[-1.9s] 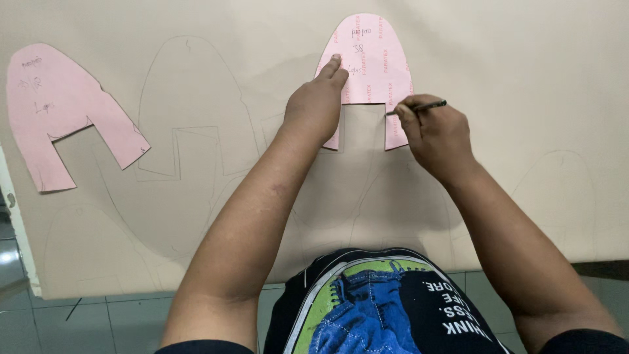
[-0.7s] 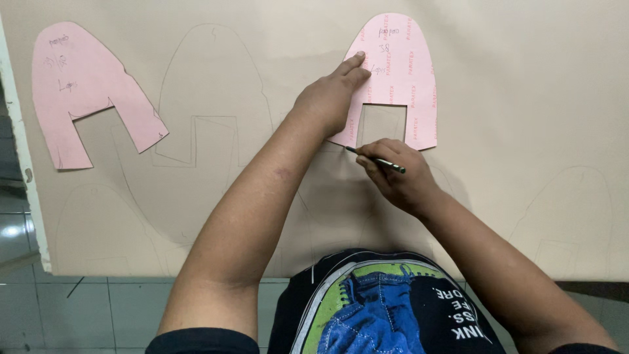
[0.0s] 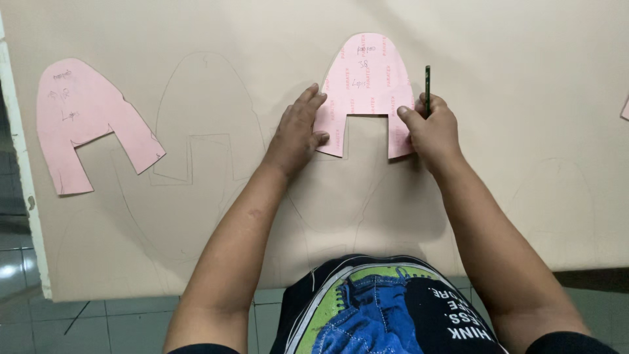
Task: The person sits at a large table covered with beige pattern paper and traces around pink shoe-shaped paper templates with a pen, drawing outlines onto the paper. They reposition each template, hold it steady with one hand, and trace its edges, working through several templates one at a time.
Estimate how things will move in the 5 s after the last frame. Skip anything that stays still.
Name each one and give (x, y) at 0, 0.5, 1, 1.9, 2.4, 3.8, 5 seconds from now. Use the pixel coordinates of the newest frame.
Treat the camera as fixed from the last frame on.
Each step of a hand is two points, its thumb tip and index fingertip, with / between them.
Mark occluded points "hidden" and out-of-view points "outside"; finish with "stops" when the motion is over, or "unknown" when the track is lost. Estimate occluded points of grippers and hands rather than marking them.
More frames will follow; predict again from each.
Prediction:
smaller pink shoe template: (367, 88) (523, 106) (497, 173) (457, 160) (461, 163) (459, 161) (456, 161)
dark green pencil: (428, 94) (568, 180) (579, 167) (516, 130) (510, 136) (522, 132) (520, 127)
left hand: (327, 136)/(324, 92) (336, 137)/(337, 113) (365, 181)/(343, 150) (423, 186)/(401, 145) (427, 198)/(406, 147) (427, 200)/(403, 145) (429, 200)/(402, 151)
right hand: (406, 113)/(416, 104) (548, 162)/(539, 154) (545, 175)/(555, 159) (500, 152)/(510, 141) (506, 162)/(535, 100) (512, 152)/(523, 101) (511, 146)/(511, 103)

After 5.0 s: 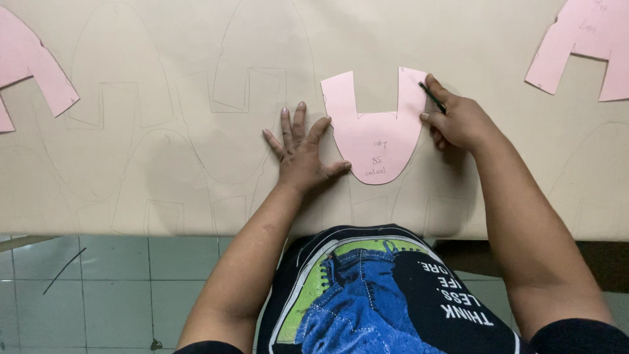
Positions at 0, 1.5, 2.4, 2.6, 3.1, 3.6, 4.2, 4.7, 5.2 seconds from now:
dark green pencil: (435, 100) (440, 99) (440, 94) (444, 92) stops
left hand: (351, 172)/(329, 123) (347, 169)/(335, 131) (356, 173)/(333, 128) (355, 173)/(336, 128) (349, 172)/(336, 127) (349, 174)/(334, 127) (350, 175)/(335, 131) (351, 175)/(341, 139) (351, 174)/(334, 129)

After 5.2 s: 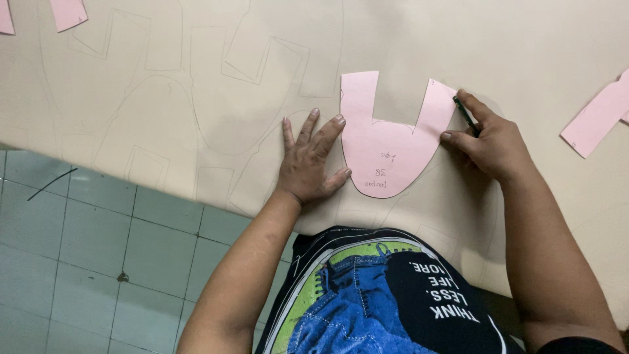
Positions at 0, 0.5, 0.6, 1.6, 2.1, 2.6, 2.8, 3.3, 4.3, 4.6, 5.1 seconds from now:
dark green pencil: (468, 117) (468, 116) (468, 116) (470, 116) (473, 116) (475, 116) (475, 116) (476, 116) (479, 113) stops
left hand: (348, 172)/(342, 121) (348, 174)/(346, 132) (347, 174)/(345, 132) (347, 170)/(344, 133) (347, 171)/(345, 132) (347, 170)/(345, 133) (347, 170)/(345, 132) (347, 169)/(346, 134) (351, 166)/(348, 130) (351, 167)/(349, 131) (335, 157)/(323, 116)
right hand: (443, 141)/(463, 95) (443, 140)/(462, 93) (443, 140)/(461, 93) (445, 137)/(463, 93) (450, 134)/(464, 96) (448, 136)/(466, 95) (450, 135)/(465, 96) (454, 135)/(466, 97) (453, 129)/(467, 97) (455, 129)/(469, 96) (459, 129)/(471, 98)

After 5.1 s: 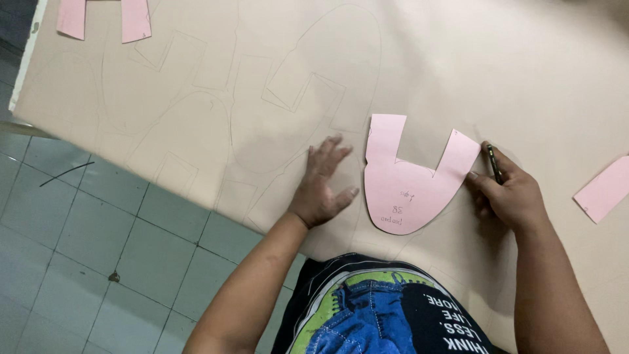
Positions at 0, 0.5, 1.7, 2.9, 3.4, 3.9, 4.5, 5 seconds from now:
smaller pink shoe template: (410, 184) (410, 184) (410, 184) (410, 184) (410, 184) (410, 184) (427, 187) (430, 189)
dark green pencil: (495, 166) (500, 166) (421, 18) (319, 151) (309, 168) (326, 152) (491, 159) (489, 143)
left hand: (352, 187)/(345, 148) (211, 133)/(190, 116) (215, 151)/(194, 130) (218, 150)/(198, 129) (222, 147)/(201, 126) stops
right hand: (471, 178)/(484, 150) (483, 178)/(502, 148) (383, 13)/(382, 9) (297, 163)/(292, 156) (289, 179)/(281, 172) (306, 169)/(302, 172) (458, 175)/(512, 154) (452, 169)/(505, 152)

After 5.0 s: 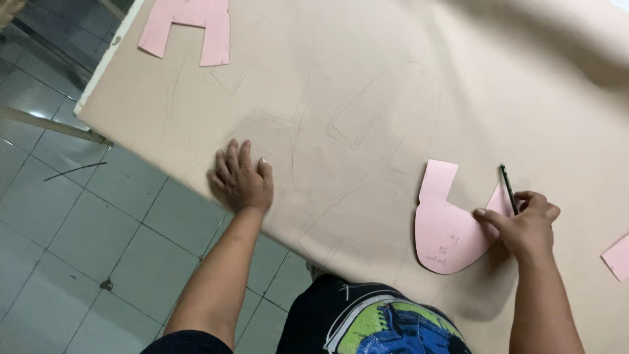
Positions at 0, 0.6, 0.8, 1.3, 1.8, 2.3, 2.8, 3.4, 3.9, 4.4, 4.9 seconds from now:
smaller pink shoe template: (456, 228) (385, 242) (379, 245) (314, 117) stops
larger pink shoe template: (192, 10) (191, 7) (191, 6) (165, 39) (395, 167) (431, 264) (496, 281) (460, 225) (464, 228) (467, 231) (472, 234)
dark green pencil: (510, 192) (463, 244) (458, 251) (372, 239) (438, 247) (487, 296) (559, 326) (488, 245) (530, 222) (532, 223) (536, 225)
left hand: (263, 162)/(245, 140) (232, 64)/(194, 43) (233, 53)/(197, 25) (220, 58)/(178, 39) (351, 203)/(366, 191) (360, 258)/(378, 258) (390, 239)/(402, 210) (410, 218)/(418, 177) (411, 220)/(421, 182) (408, 211)/(426, 188) (422, 223)/(429, 189)
right hand: (475, 212)/(523, 202) (455, 261)/(453, 256) (450, 267)/(445, 260) (383, 251)/(380, 239) (451, 263)/(433, 261) (462, 297)/(474, 281) (520, 311)/(527, 312) (475, 253)/(484, 253) (510, 237)/(540, 213) (512, 244)/(545, 207) (515, 247)/(548, 213)

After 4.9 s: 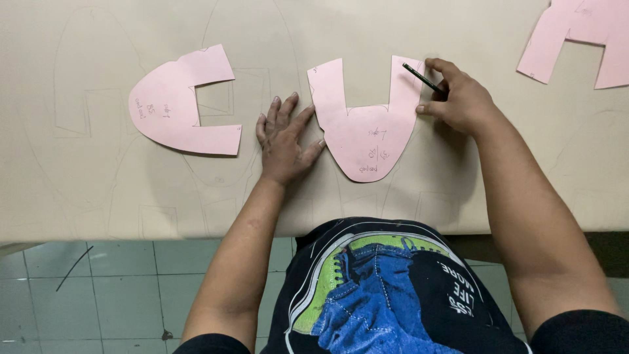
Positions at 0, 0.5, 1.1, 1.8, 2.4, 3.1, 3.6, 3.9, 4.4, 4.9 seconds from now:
larger pink shoe template: (368, 128) (371, 127) (376, 129) (378, 127) (381, 126) (378, 127) stops
dark green pencil: (426, 81) (432, 80) (437, 78) (440, 76) (445, 75) (438, 79) (340, 126) (329, 128) (318, 56) (342, 43)
left hand: (324, 145)/(312, 109) (327, 142)/(317, 108) (331, 143)/(322, 109) (336, 145)/(324, 107) (343, 148)/(328, 107) (349, 152)/(354, 137) (363, 174)/(361, 160) (365, 172)/(362, 168) (358, 151)/(362, 140) (359, 148)/(365, 139)
right hand: (418, 114)/(432, 61) (421, 114)/(435, 62) (426, 117)/(440, 67) (428, 115)/(443, 62) (432, 114)/(447, 63) (428, 111)/(443, 68) (334, 142)/(339, 138) (325, 142)/(333, 138) (304, 65)/(311, 65) (327, 49)/(332, 48)

